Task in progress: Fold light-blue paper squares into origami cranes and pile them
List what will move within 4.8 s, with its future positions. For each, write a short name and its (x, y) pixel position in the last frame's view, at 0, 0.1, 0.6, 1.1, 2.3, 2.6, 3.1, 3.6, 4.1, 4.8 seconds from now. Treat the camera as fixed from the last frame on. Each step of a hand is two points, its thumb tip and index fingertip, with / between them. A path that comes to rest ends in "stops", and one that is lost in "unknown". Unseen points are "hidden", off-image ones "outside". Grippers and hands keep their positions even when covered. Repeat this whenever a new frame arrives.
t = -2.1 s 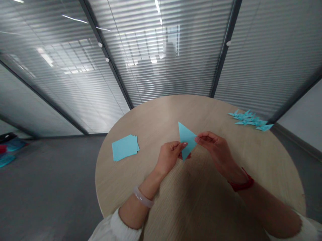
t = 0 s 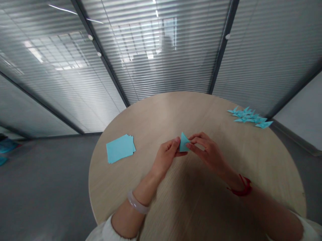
light-blue origami paper sheet: (184, 143) (183, 143) (184, 143) (185, 144) (191, 150) (190, 147) (190, 146) (191, 146) (191, 145) (194, 141)
left hand: (182, 138)/(187, 145) (183, 138)/(188, 146) (188, 143)/(190, 146) (185, 144)/(188, 149) (191, 151)/(191, 151) (187, 145)/(186, 145) (188, 144)/(189, 149) unknown
right hand: (187, 144)/(188, 147) (187, 145)/(188, 148) (187, 145)/(187, 148) (186, 145)/(188, 147) (192, 140)/(192, 142) (195, 136)/(196, 139) (197, 136)/(197, 140) (197, 135)/(197, 140) (199, 134)/(199, 139) (202, 132)/(202, 135)

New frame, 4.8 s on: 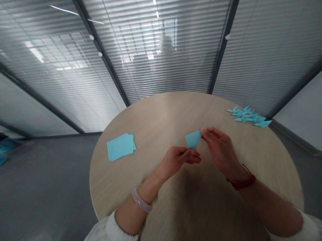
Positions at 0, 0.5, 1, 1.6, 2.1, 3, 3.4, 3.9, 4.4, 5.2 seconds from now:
light-blue origami paper sheet: (193, 139) (192, 136) (184, 147) (186, 145) (186, 147) (189, 141) (189, 137) (185, 140) (188, 140) (180, 141)
left hand: (197, 149)/(199, 158) (190, 146)/(188, 159) (183, 141)/(188, 150) (185, 141)/(188, 150) (184, 142)/(186, 152) (184, 142)/(184, 153) (181, 139)/(183, 148) (189, 146)/(186, 130) (186, 140)/(184, 131) (175, 134)/(181, 134)
right hand: (201, 130)/(201, 134) (203, 129)/(203, 132) (190, 140)/(191, 142) (190, 139)/(191, 143) (188, 143)/(188, 145) (193, 138)/(192, 140) (195, 135)/(195, 139) (191, 138)/(192, 143) (194, 134)/(196, 140) (186, 147)/(182, 148)

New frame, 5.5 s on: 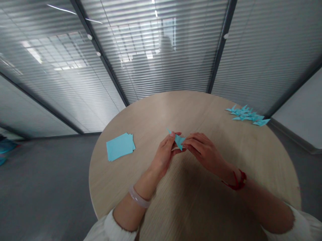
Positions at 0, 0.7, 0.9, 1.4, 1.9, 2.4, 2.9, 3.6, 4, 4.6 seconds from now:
light-blue origami paper sheet: (179, 141) (177, 141) (178, 141) (182, 139) (187, 140) (187, 140) (187, 139) (184, 134) (183, 132) (188, 135)
left hand: (174, 133)/(182, 135) (173, 133)/(182, 136) (174, 133)/(183, 135) (176, 134)/(185, 133) (178, 134)/(185, 137) (179, 136)/(183, 138) (181, 136)/(185, 137) (177, 135)/(179, 136) (178, 135)/(179, 136) (186, 143)/(177, 126)
right hand: (185, 146)/(182, 147) (183, 149)/(179, 149) (185, 148)/(181, 148) (187, 142)/(190, 143) (196, 135)/(194, 139) (197, 131)/(194, 135) (197, 130)/(197, 132) (197, 131)/(197, 131) (196, 132)/(197, 130) (192, 136)/(197, 121)

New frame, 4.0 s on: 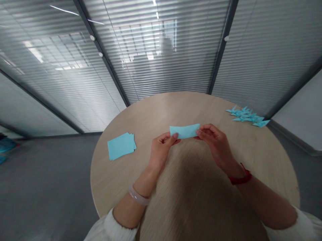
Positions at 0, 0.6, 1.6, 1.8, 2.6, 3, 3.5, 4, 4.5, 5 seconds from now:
light-blue origami paper sheet: (185, 132) (189, 135) (187, 139) stops
left hand: (179, 135)/(180, 136) (187, 143)/(178, 126) (184, 141)/(182, 134) (184, 141)/(183, 135) (185, 141)/(183, 133) (184, 140)/(184, 134) stops
right hand: (197, 132)/(198, 130) (193, 136)/(198, 122) (192, 137)/(192, 132) (191, 137)/(191, 134) (192, 137)/(190, 134) (192, 137)/(192, 129) (192, 136)/(192, 128) (193, 136)/(193, 130) (193, 136)/(192, 132) (193, 136)/(192, 132)

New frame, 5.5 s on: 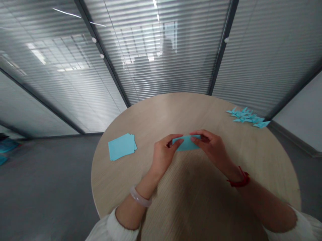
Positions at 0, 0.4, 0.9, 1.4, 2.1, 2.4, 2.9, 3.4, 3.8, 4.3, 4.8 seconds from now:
left hand: (183, 140)/(182, 136) (186, 145)/(183, 133) (187, 146)/(182, 136) (186, 145)/(180, 131) (184, 143)/(181, 135) (184, 142)/(182, 135) (183, 141)/(182, 136) (183, 142)/(183, 139) (184, 142)/(183, 139) (185, 141)/(182, 139) (184, 138)/(182, 140)
right hand: (191, 138)/(190, 135) (188, 142)/(186, 143) (189, 140)/(188, 141) (190, 139)/(189, 141) stops

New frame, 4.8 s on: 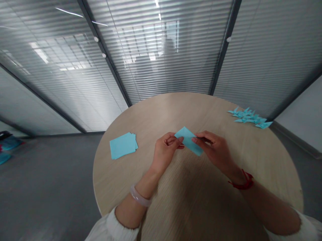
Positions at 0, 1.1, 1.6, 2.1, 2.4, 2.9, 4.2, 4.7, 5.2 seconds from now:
left hand: (186, 138)/(183, 140) (179, 132)/(181, 141) (178, 133)/(179, 144) (179, 133)/(180, 144) (179, 133)/(180, 144) (179, 133)/(180, 144) (179, 133)/(181, 145) (181, 135)/(183, 148) (181, 134)/(183, 142)

